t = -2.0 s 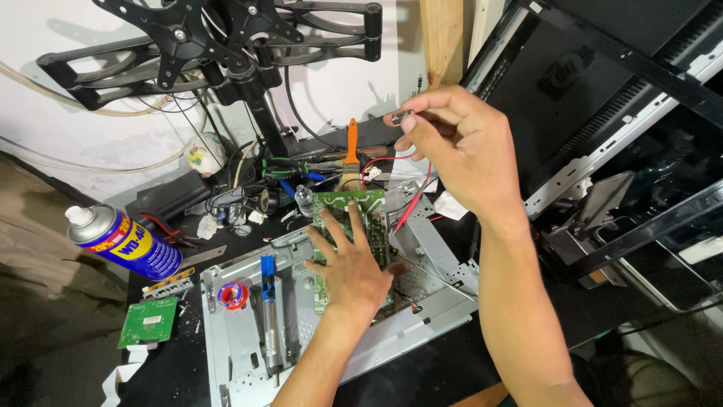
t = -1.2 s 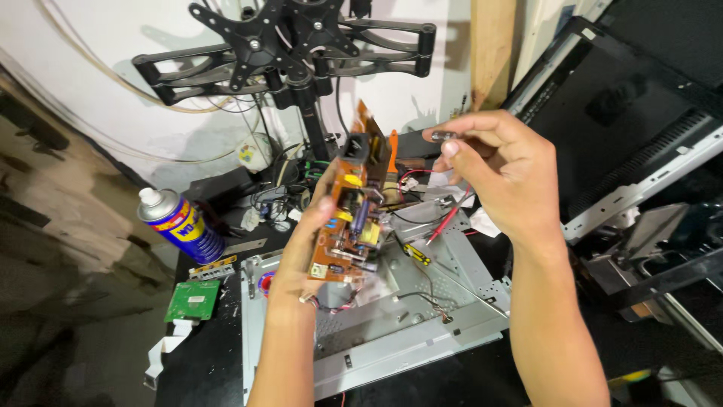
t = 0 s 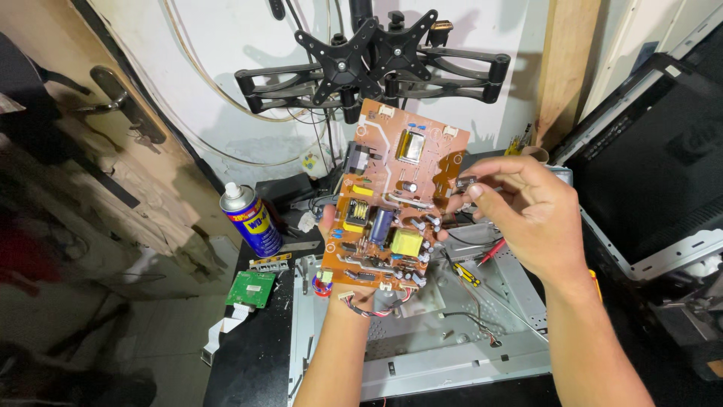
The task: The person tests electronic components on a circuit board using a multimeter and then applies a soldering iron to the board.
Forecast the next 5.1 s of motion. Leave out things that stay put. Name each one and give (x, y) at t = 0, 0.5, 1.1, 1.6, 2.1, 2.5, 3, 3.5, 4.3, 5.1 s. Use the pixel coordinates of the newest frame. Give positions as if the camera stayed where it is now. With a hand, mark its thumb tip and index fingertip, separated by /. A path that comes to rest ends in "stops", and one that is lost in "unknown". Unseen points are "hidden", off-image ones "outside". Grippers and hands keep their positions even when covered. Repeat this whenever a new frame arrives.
brown and green circuit board: (394, 198) (375, 196) (375, 194) (375, 194) (375, 194) (367, 194) (373, 196) (379, 197) stops
small cylindrical capacitor: (465, 183) (460, 193) (430, 220) (426, 220) (428, 218) (427, 208) (425, 215) stops
left hand: (322, 204)/(400, 171) (299, 205)/(403, 162) (291, 211)/(369, 163) (298, 210)/(369, 165) (300, 208)/(365, 165) (302, 202)/(365, 162) (303, 200)/(361, 168) (311, 206)/(369, 169) (313, 209)/(373, 172) (310, 211)/(369, 176)
right hand: (474, 191)/(475, 172) (470, 200)/(471, 182) (446, 228)/(440, 210) (443, 227)/(439, 209) (443, 224)/(443, 208) (447, 220)/(441, 205) (438, 223)/(434, 207) (433, 231)/(434, 216) (437, 230)/(433, 213) (438, 234)/(435, 219)

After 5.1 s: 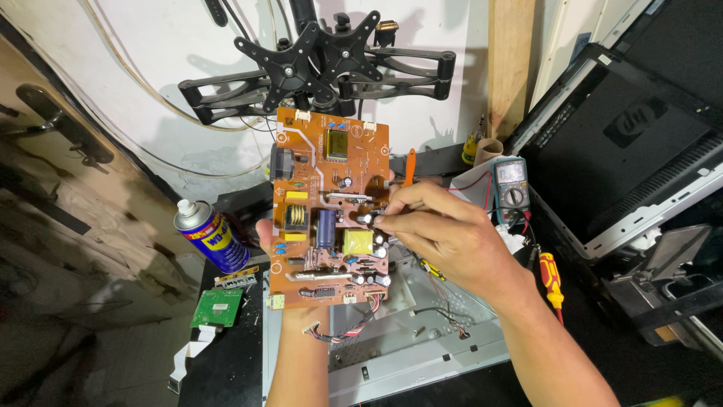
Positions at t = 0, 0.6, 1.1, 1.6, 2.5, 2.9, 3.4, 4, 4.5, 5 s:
brown and green circuit board: (331, 209) (330, 209) (332, 210) (330, 211) (343, 217) stops
left hand: (260, 225)/(319, 183) (259, 227)/(320, 181) (257, 226)/(317, 179) (255, 233)/(322, 180) (266, 205)/(338, 173) (276, 199)/(343, 176) (276, 199)/(339, 174) stops

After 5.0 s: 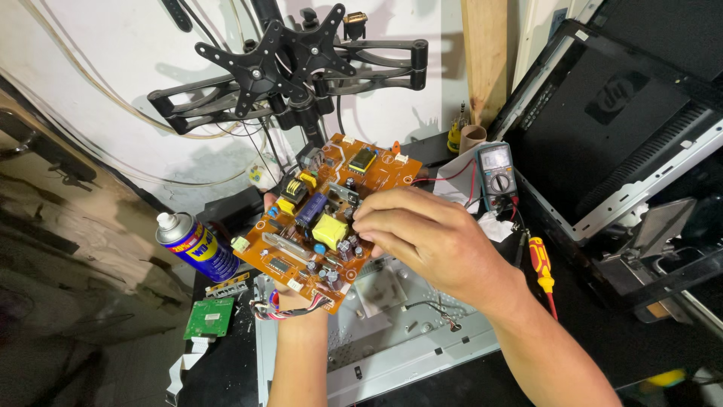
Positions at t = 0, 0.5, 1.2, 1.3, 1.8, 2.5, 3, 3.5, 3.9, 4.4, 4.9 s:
brown and green circuit board: (327, 219) (314, 216) (305, 204) (301, 205) (294, 212) (346, 160) (365, 137) (372, 138) (367, 134) (367, 140) (366, 143)
left hand: (256, 204)/(312, 175) (242, 207)/(296, 173) (229, 215)/(305, 168) (234, 224)/(305, 166) (264, 256)/(260, 166) (285, 201)/(261, 178) (329, 204)/(338, 175) (333, 208)/(342, 181) (331, 204)/(325, 175) (326, 204)/(335, 172) (326, 207)/(341, 175)
right hand: (372, 237)/(362, 223) (373, 242)/(360, 227) (375, 231)/(357, 205) (366, 238)/(356, 198) (355, 242)/(355, 194) (404, 181)/(347, 182) (454, 150)/(380, 145) (458, 150)/(392, 140) (451, 132)/(399, 130) (441, 137)/(407, 110) (439, 136)/(404, 112)

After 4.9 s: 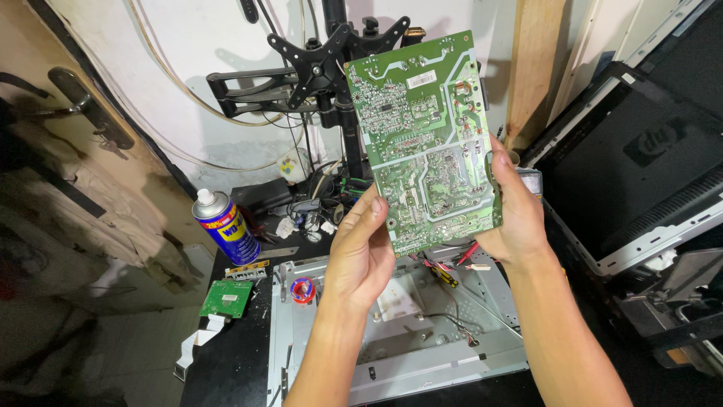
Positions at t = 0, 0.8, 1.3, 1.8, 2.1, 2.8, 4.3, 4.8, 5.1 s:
brown and green circuit board: (425, 148) (427, 147) (415, 153) (408, 170) (409, 175) (408, 173) (216, 328) (194, 318) (198, 259)
soldering iron with white handle: hidden hidden hidden hidden hidden hidden hidden (363, 228) (437, 167)
left hand: (379, 202)/(392, 175) (378, 201)/(398, 182) (370, 202)/(383, 186) (357, 198)/(369, 200) (359, 199)/(375, 194) (355, 200)/(373, 192) (166, 386)/(203, 352) (142, 378)/(180, 342) (152, 313)/(177, 285)
right hand: (499, 151)/(463, 124) (503, 152)/(467, 125) (485, 157)/(454, 130) (467, 164)/(439, 151) (467, 165)/(438, 157) (479, 151)/(436, 155) (334, 238)/(331, 233) (354, 219)/(356, 206) (449, 208)/(470, 187)

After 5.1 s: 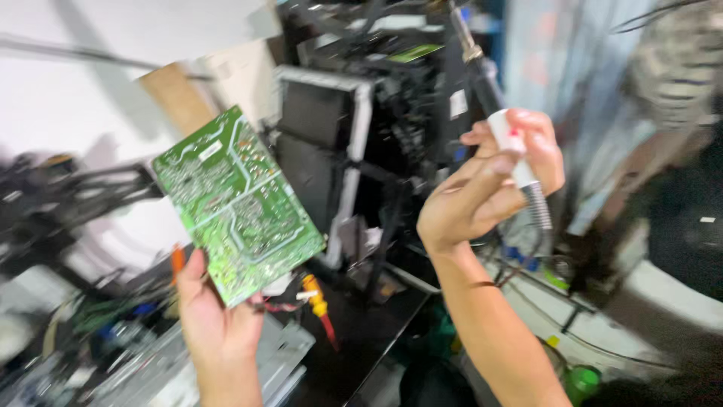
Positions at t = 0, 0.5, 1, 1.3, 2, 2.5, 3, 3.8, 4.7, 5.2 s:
brown and green circuit board: (237, 206) (287, 146) (305, 173) (308, 179) (317, 193) (316, 195) (318, 195) (315, 199) (319, 199) (357, 180)
soldering iron with white handle: (497, 116) (514, 110) (443, 168) (432, 171) (405, 188) (409, 182) (410, 187) (412, 189) (428, 185) (495, 170)
left hand: (194, 252)/(217, 228) (246, 187)/(266, 174) (268, 201)/(282, 191) (271, 204)/(284, 193) (279, 211)/(294, 201) (280, 215)/(293, 206) (282, 215)/(294, 207) (282, 218)/(294, 211) (282, 217)/(294, 212) (311, 197)/(325, 197)
right hand: (505, 160)/(529, 139) (523, 118)/(552, 113) (456, 161)/(476, 144) (443, 168)/(451, 162) (411, 186)/(412, 181) (413, 175)/(417, 170) (414, 181)/(419, 178) (413, 185)/(417, 183) (433, 178)/(436, 176) (519, 162)/(523, 162)

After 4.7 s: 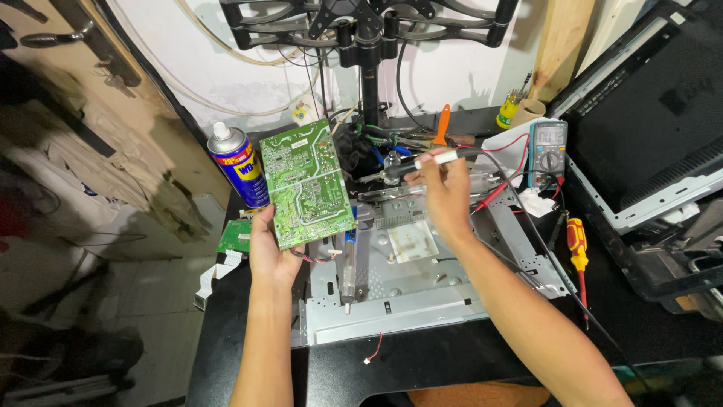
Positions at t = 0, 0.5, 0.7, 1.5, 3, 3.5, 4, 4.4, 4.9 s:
brown and green circuit board: (306, 185) (343, 164) (376, 153) (395, 168) (391, 166) (394, 168) (410, 185) (426, 207) (427, 208)
soldering iron with white handle: (417, 165) (484, 147) (515, 148) (462, 176) (455, 184) (457, 183) (487, 177) (483, 180) (482, 182)
left hand: (269, 205)/(282, 200) (296, 184)/(311, 182) (329, 173)/(346, 173) (353, 193)/(361, 187) (350, 193)/(356, 188) (352, 194)/(359, 189) (360, 198)/(371, 193) (381, 208)/(391, 206) (381, 208)/(389, 207)
right hand: (422, 158)/(425, 155) (508, 137)/(513, 137) (539, 140)/(544, 141) (482, 167)/(492, 163) (473, 177)/(485, 174) (476, 174)/(487, 171) (514, 165)/(524, 166) (504, 163)/(513, 164) (501, 164)/(513, 161)

